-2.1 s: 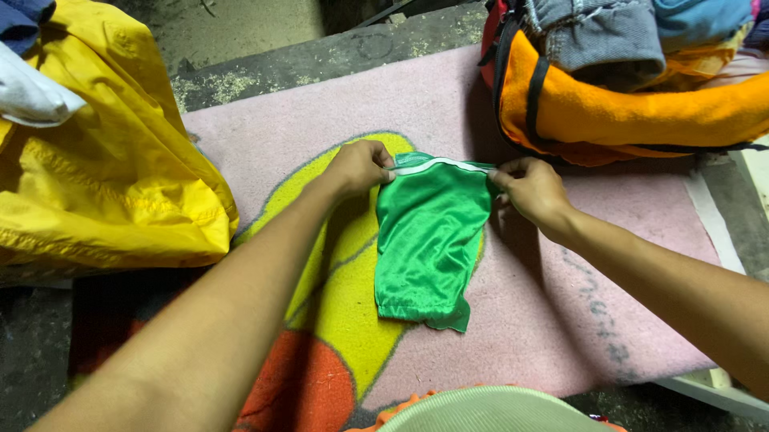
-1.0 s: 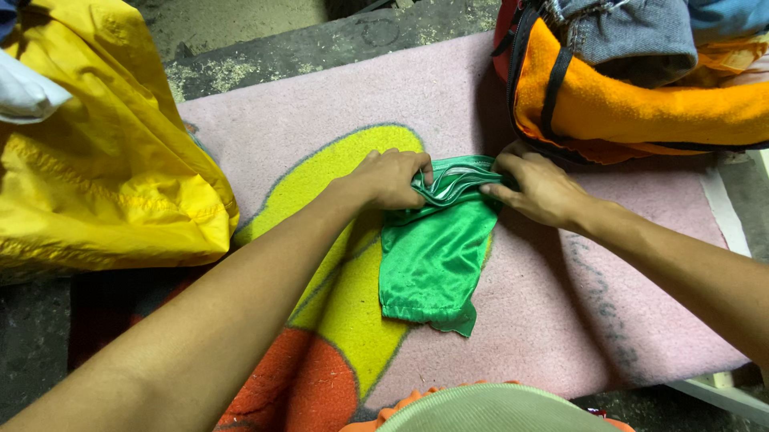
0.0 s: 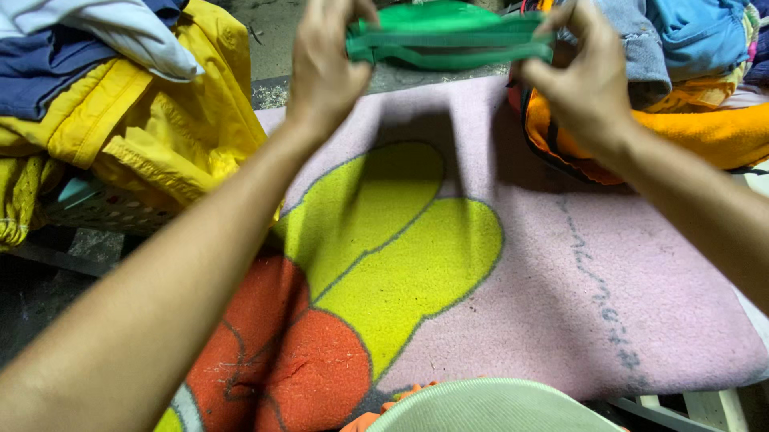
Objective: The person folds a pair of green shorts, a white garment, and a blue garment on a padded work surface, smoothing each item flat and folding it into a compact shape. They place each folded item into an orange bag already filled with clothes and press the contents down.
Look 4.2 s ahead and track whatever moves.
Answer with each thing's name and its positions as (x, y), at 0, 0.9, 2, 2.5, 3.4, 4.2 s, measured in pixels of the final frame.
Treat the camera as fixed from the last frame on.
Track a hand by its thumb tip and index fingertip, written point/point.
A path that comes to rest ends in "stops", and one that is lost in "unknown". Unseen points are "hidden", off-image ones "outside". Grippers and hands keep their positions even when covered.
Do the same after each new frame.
green satin shorts: (447, 36) (442, 194) (451, 192) (452, 208) (446, 205) (449, 221)
left hand: (358, 53)/(362, 26) (404, 247)/(378, 238) (416, 254)/(432, 240) (432, 271)/(416, 258) (422, 261)/(429, 247) (426, 260)/(425, 250)
right hand: (531, 59)/(545, 44) (493, 271)/(478, 238) (499, 264)/(487, 244) (504, 260)/(499, 258) (478, 277)/(464, 250) (479, 255)/(476, 246)

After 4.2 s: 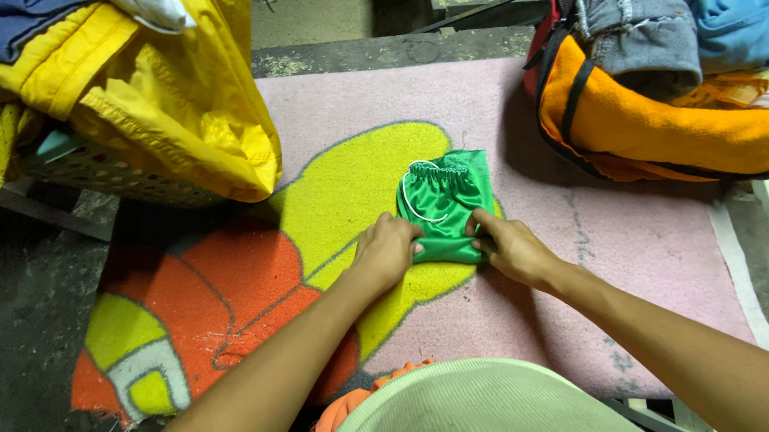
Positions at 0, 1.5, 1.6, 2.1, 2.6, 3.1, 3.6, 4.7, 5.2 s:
green satin shorts: (446, 209) (443, 217) (445, 217) (451, 217) (440, 220) (439, 214) (439, 215) (438, 226) (435, 239)
left hand: (419, 248)/(419, 238) (421, 266)/(422, 237) (420, 247)/(419, 222) (429, 245)/(420, 229) (418, 252)/(410, 241) (425, 260)/(424, 239) (419, 241)/(413, 229) (417, 237)/(414, 223) (419, 220)/(411, 213)
right hand: (475, 245)/(472, 236) (464, 256)/(462, 245) (464, 257)/(462, 246) (466, 258)/(462, 246) (461, 251)/(461, 243) (466, 239)/(461, 230) (456, 252)/(450, 229) (453, 256)/(444, 232) (450, 236)/(446, 223)

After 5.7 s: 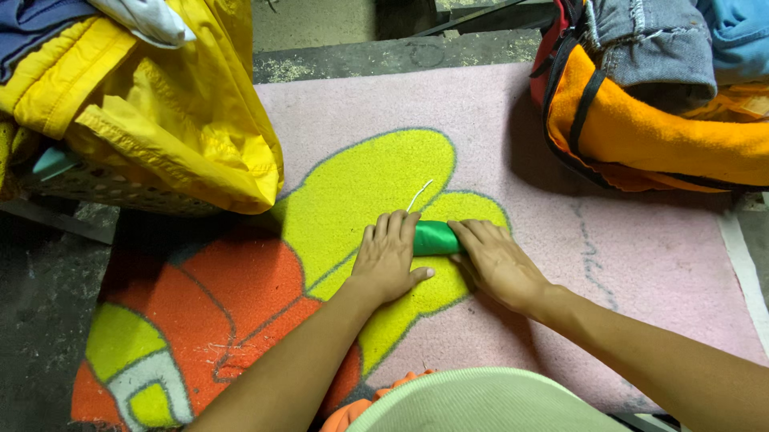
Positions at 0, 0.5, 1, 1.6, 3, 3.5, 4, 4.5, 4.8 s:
green satin shorts: (437, 238) (466, 229) (469, 217) (465, 200) (465, 188) (457, 200) (467, 214) (486, 211) (486, 212)
left hand: (430, 275)/(413, 216) (446, 231)/(429, 219) (435, 204)/(433, 203) (440, 182)/(447, 196) (441, 169)/(435, 173) (415, 183)/(430, 179) (433, 173)/(448, 180) (443, 158)/(463, 167) (459, 150)/(462, 167)
right hand: (454, 260)/(449, 224) (477, 218)/(464, 217) (488, 206)/(471, 205) (482, 188)/(484, 183) (491, 181)/(502, 176) (494, 198)/(488, 179) (494, 196)/(483, 190) (529, 189)/(527, 192) (524, 195)/(509, 188)

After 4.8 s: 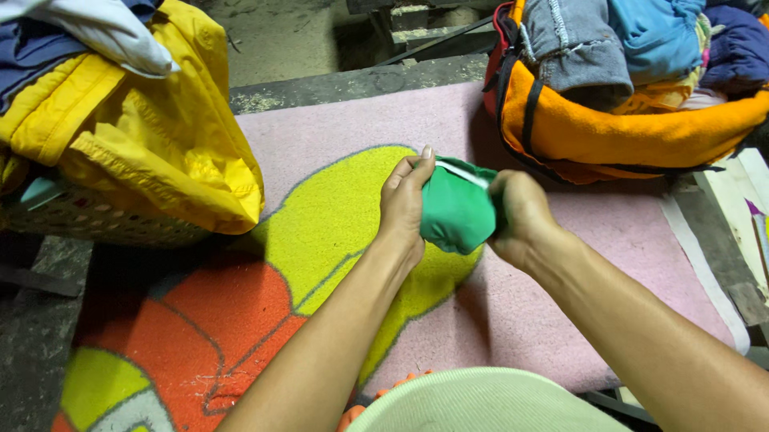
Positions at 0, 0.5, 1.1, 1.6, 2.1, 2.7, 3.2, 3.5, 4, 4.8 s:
green satin shorts: (459, 206) (456, 216) (484, 224) (722, 71) (650, 90) (624, 104) hidden hidden hidden hidden
left hand: (430, 152)/(434, 168) (426, 172)/(423, 188) (464, 165)/(461, 135) (633, 141)/(631, 112) (630, 125)/(634, 124) (639, 123)/(650, 117) (640, 118)/(649, 114) (630, 127)/(643, 121) (639, 133)/(637, 118) (558, 118)/(560, 102)
right hand: (491, 188)/(477, 183) (489, 171)/(467, 170) (485, 185)/(449, 217) (743, 80)/(718, 49) (655, 101)/(645, 69) (645, 128)/(625, 108) (645, 125)/(616, 124) (611, 147)/(592, 158) (625, 122)/(601, 115) (584, 81)/(561, 75)

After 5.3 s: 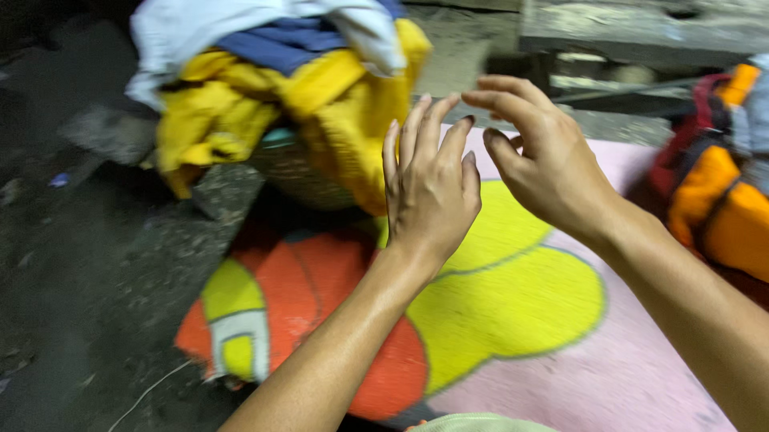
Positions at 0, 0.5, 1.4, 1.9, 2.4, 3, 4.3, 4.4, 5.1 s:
white garment: (258, 22) (258, 22) (375, 155) (564, 258) (577, 270) (556, 276) (501, 220) (510, 216) (561, 242)
left hand: (468, 160)/(467, 122) (377, 174)/(351, 99) (384, 147)/(383, 147) (609, 259)/(605, 227) (611, 231)/(637, 257) (572, 258)/(580, 254) (563, 253)/(544, 242) (593, 263)/(572, 249) (617, 267)/(591, 273)
right hand: (488, 132)/(466, 93) (399, 110)/(383, 66) (555, 278)/(545, 249) (634, 240)/(606, 246) (660, 251)/(638, 251) (625, 260)/(619, 261) (556, 296)/(542, 266) (563, 279)/(545, 271) (587, 230)/(569, 222)

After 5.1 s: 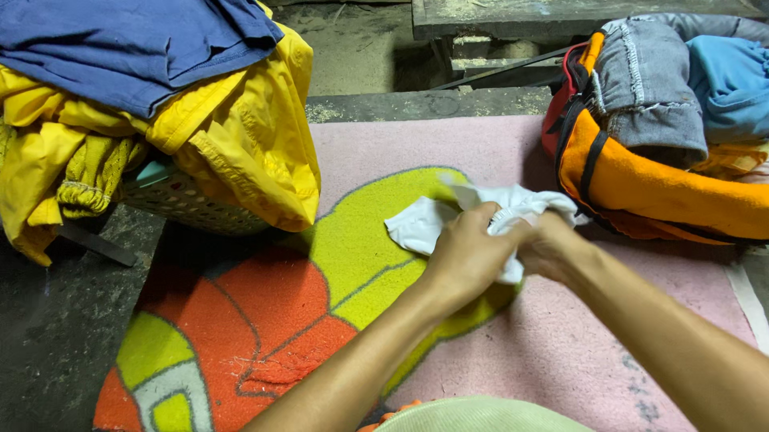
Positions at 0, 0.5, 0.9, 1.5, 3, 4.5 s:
white garment: (487, 218) (510, 216) (524, 228) (493, 237) (438, 251) (543, 252)
left hand: (529, 232)/(513, 241) (522, 224)/(518, 223) (559, 265)/(557, 248) (462, 175)/(466, 195) (383, 177)/(401, 178) (572, 252)/(582, 255)
right hand: (505, 203)/(489, 199) (510, 200)/(496, 195) (497, 195)/(481, 191) (480, 207)/(464, 203) (619, 255)/(603, 236) (520, 211)/(482, 203)

